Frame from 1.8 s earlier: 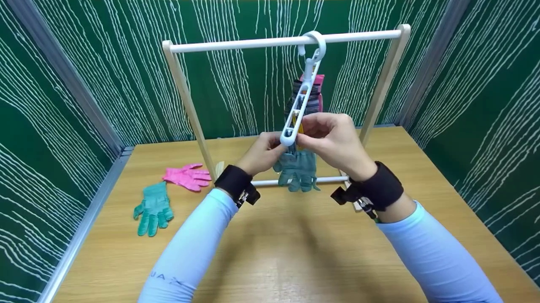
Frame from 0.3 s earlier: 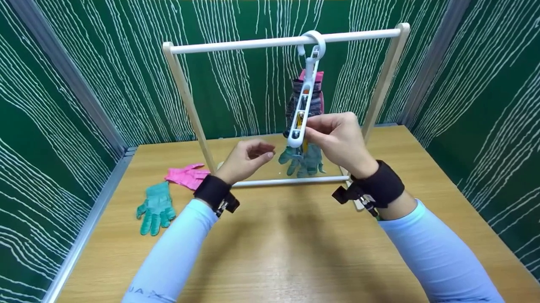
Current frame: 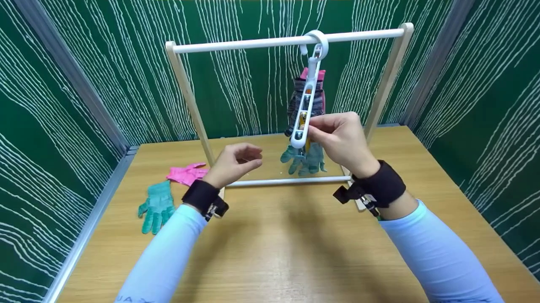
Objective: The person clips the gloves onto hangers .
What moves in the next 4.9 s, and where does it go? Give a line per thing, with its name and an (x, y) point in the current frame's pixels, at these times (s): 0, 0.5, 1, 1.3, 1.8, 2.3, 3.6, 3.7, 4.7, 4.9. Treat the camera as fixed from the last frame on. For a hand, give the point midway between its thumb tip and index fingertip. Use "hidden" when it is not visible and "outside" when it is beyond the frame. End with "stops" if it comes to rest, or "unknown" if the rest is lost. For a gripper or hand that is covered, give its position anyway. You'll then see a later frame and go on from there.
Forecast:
left hand: (273, 155) (248, 161) (220, 166) (202, 168) (189, 171) (176, 176) (167, 193) (167, 193) (170, 201) (170, 201)

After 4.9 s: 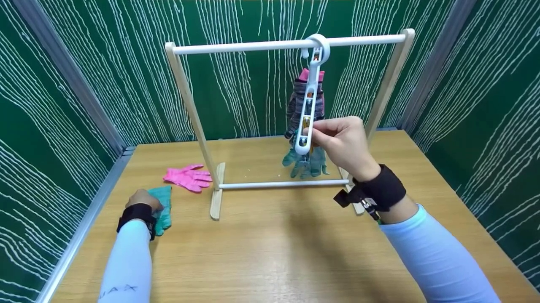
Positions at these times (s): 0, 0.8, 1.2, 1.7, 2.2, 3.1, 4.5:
teal glove: (161, 208) (158, 209) (157, 207) (156, 204) (158, 197) (165, 179) (202, 172)
left hand: (166, 203) (165, 202) (164, 197) (164, 185) (171, 174) (179, 155) (212, 148)

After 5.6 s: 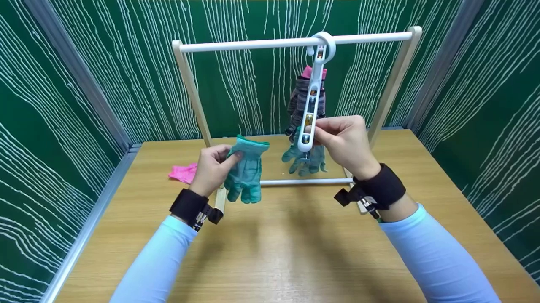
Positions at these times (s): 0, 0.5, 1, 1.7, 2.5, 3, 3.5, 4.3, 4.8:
teal glove: (246, 170) (265, 174) (275, 178) (289, 181) (297, 181) (298, 180) (301, 179) (307, 180) (308, 179)
left hand: (253, 151) (272, 155) (282, 159) (296, 161) (305, 159) (305, 158) (308, 161) (315, 161) (317, 163)
right hand: (319, 127) (317, 126) (316, 126) (315, 125) (315, 125) (316, 126) (317, 130) (321, 130) (330, 132)

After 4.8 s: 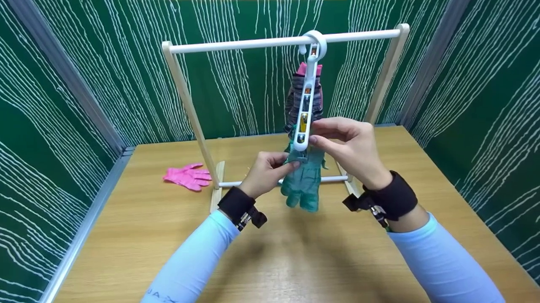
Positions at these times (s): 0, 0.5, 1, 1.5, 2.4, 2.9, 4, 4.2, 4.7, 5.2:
left hand: (310, 161) (308, 160) (307, 160) (310, 160) (305, 157) (297, 158) (243, 158) (234, 156) (214, 153) (204, 160)
right hand: (322, 130) (322, 142) (313, 149) (309, 152) stops

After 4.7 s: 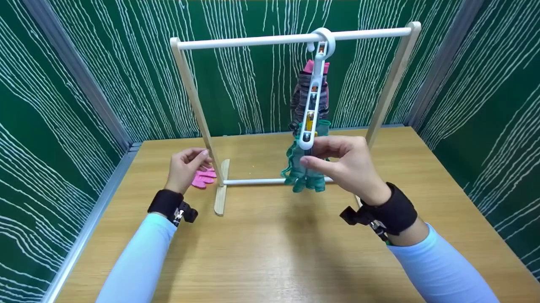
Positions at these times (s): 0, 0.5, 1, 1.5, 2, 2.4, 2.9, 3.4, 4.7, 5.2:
pink glove: (202, 177) (202, 177) (202, 177) (202, 177) (202, 177) (192, 172) (192, 176) (193, 187) (193, 190) (192, 193)
left hand: (219, 151) (209, 157) (211, 161) (213, 165) (221, 174) (221, 185) (211, 192) (205, 192) (197, 185) (197, 189)
right hand: (314, 152) (315, 153) (315, 154) (315, 153) (316, 154) (317, 153) (316, 152) (316, 153) (324, 147) (325, 146)

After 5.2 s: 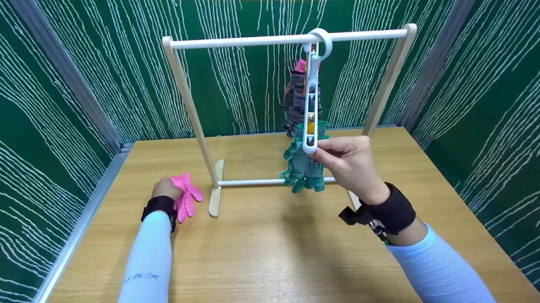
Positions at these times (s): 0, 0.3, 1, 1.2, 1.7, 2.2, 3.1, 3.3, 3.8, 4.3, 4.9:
pink glove: (186, 194) (184, 196) (181, 196) (182, 192) (182, 186) (184, 185) (205, 182) (210, 182) (223, 180) (232, 178) (242, 178)
left hand: (190, 190) (189, 192) (189, 190) (190, 183) (190, 173) (194, 172) (215, 171) (221, 172) (232, 172) (241, 170) (253, 168)

